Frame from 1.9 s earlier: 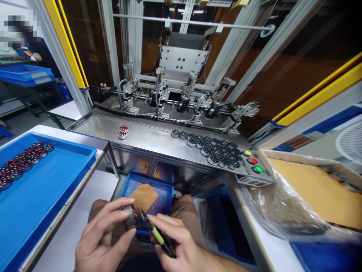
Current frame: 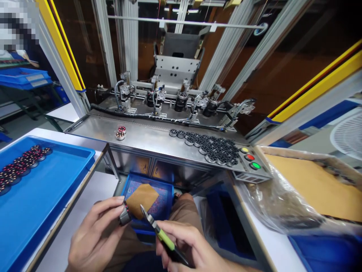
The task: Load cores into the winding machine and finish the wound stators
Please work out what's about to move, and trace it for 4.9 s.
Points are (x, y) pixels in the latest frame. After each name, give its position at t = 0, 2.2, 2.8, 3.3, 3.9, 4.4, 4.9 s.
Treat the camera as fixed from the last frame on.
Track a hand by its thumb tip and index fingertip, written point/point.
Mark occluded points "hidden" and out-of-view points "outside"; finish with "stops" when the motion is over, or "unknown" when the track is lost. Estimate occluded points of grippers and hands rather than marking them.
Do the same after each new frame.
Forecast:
green and black wire cutters: (163, 236) hidden hidden (153, 134) (147, 136) stops
wound stator with red and copper coils: (124, 215) (97, 216) (86, 217) (93, 225) (74, 232) outside outside
left hand: (117, 217)/(124, 210) (88, 234)/(94, 195) (82, 227)/(90, 196) (71, 233)/(100, 209) (63, 251)/(72, 219) outside outside

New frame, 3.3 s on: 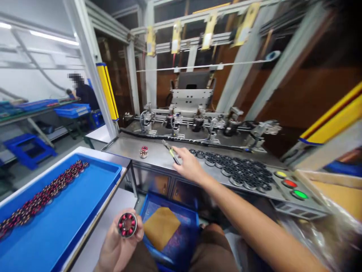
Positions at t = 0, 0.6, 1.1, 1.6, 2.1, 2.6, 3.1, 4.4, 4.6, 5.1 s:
green and black wire cutters: (173, 153) (167, 154) (166, 155) (166, 154) (161, 151) (161, 150) (168, 153) stops
wound stator with red and copper coils: (127, 225) (109, 232) (8, 250) (13, 227) hidden hidden hidden hidden hidden hidden
wound stator with copper coils: (144, 154) (144, 154) (144, 154) (144, 154) (144, 154) (143, 154) (140, 193) (161, 212) (167, 221) (166, 225)
left hand: (114, 227)/(131, 214) (104, 245)/(107, 222) (19, 239)/(16, 239) (32, 215)/(25, 213) (138, 150)/(136, 149) (147, 155)/(139, 145) (141, 199)/(136, 185) (160, 222)/(152, 193) (162, 230)/(159, 199) (168, 237)/(159, 205)
right hand: (174, 165)/(171, 149) (165, 158)/(167, 154) (166, 159)/(168, 155) (165, 158)/(167, 154) (162, 156)/(165, 153) (161, 153)/(163, 150) (158, 181)/(157, 179) (182, 250)/(173, 246) (181, 220)/(180, 230) (184, 268)/(192, 271)

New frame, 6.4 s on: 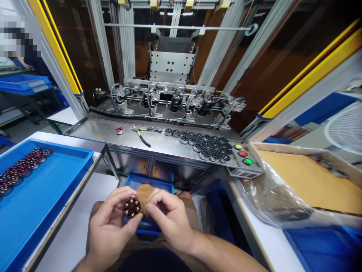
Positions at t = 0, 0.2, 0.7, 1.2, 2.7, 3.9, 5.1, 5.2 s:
wound stator with copper coils: (132, 206) (134, 212) (132, 213) (125, 210) (125, 216) (130, 214) (132, 221) (134, 219)
left hand: (137, 213)/(131, 196) (135, 217)/(133, 203) (133, 218)/(132, 204) (129, 217)/(123, 200) (130, 221)/(126, 202) (138, 220)/(124, 204) (113, 238)/(130, 208) (125, 231)/(141, 217)
right hand: (146, 205)/(150, 213) (143, 214)/(148, 210) (141, 214)/(145, 204) (138, 224)/(142, 217) (142, 229)/(138, 220) (145, 214)/(140, 219) (146, 219)/(141, 221) (148, 222)/(142, 223)

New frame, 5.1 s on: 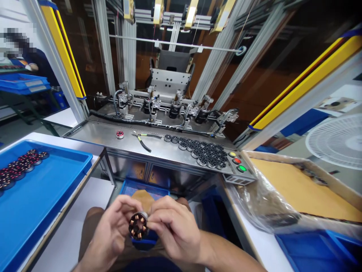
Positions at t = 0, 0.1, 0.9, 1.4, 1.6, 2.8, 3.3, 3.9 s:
wound stator with copper coils: (139, 225) (140, 224) (143, 220) (142, 224) (142, 224) (145, 219) (143, 224) (140, 217)
left hand: (121, 242)/(135, 213) (131, 236)/(145, 222) (142, 229)/(140, 210) (134, 228)/(140, 214) (132, 231)/(141, 220) (145, 228)/(150, 217) (120, 255)/(129, 200) (136, 238)/(135, 207)
right hand: (153, 223)/(148, 225) (155, 226)/(148, 227) (150, 209)/(151, 221) (149, 209)/(151, 222) (150, 208)/(151, 221) (156, 232)/(150, 220) (156, 220)/(153, 224) (158, 212)/(155, 221)

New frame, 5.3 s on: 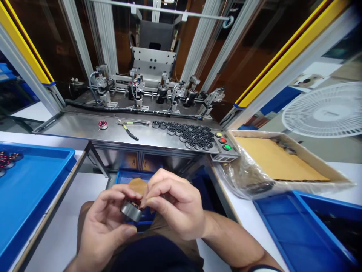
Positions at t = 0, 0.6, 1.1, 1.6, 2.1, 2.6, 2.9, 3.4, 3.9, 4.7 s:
wound stator with copper coils: (131, 210) (125, 191) (123, 194) (133, 203) (129, 198) (126, 211) (127, 208) (126, 218) (122, 210) (111, 204)
left hand: (134, 225)/(126, 198) (125, 206)/(117, 193) (123, 210)/(113, 201) (137, 218)/(131, 191) (128, 203)/(132, 191) (122, 216)/(127, 203) (120, 211)/(130, 200) (123, 225)/(129, 212) (124, 219)/(122, 202) (111, 212)/(105, 198)
right hand: (146, 200)/(146, 207) (136, 199)/(138, 211) (146, 194)/(122, 207) (138, 210)/(134, 192) (139, 208)/(135, 208) (138, 198)/(144, 203) (129, 215)/(135, 217) (136, 216)/(140, 208) (148, 231)/(143, 220) (129, 138)/(131, 124)

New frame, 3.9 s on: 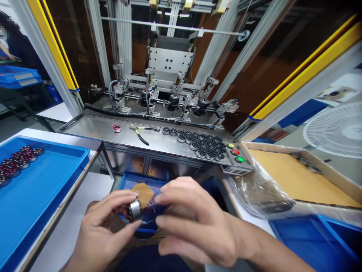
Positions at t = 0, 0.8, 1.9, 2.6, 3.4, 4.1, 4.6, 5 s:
green and black wire cutters: (140, 132) (140, 132) (157, 225) (154, 227) (151, 229) (151, 227) (151, 223) (154, 215)
wound stator with copper coils: (134, 210) (124, 203) (125, 201) (130, 202) (129, 207) (129, 209) stops
left hand: (134, 219)/(134, 202) (124, 210)/(119, 196) (126, 207)/(122, 191) (131, 211)/(128, 192) (125, 210)/(128, 205) (126, 214)/(129, 208) stops
right hand: (162, 232)/(156, 221) (141, 141)/(143, 129) (158, 246)/(148, 211) (160, 246)/(143, 212) (158, 247)/(142, 210) (157, 244)/(145, 205) (154, 238)/(144, 205) (157, 230)/(141, 203)

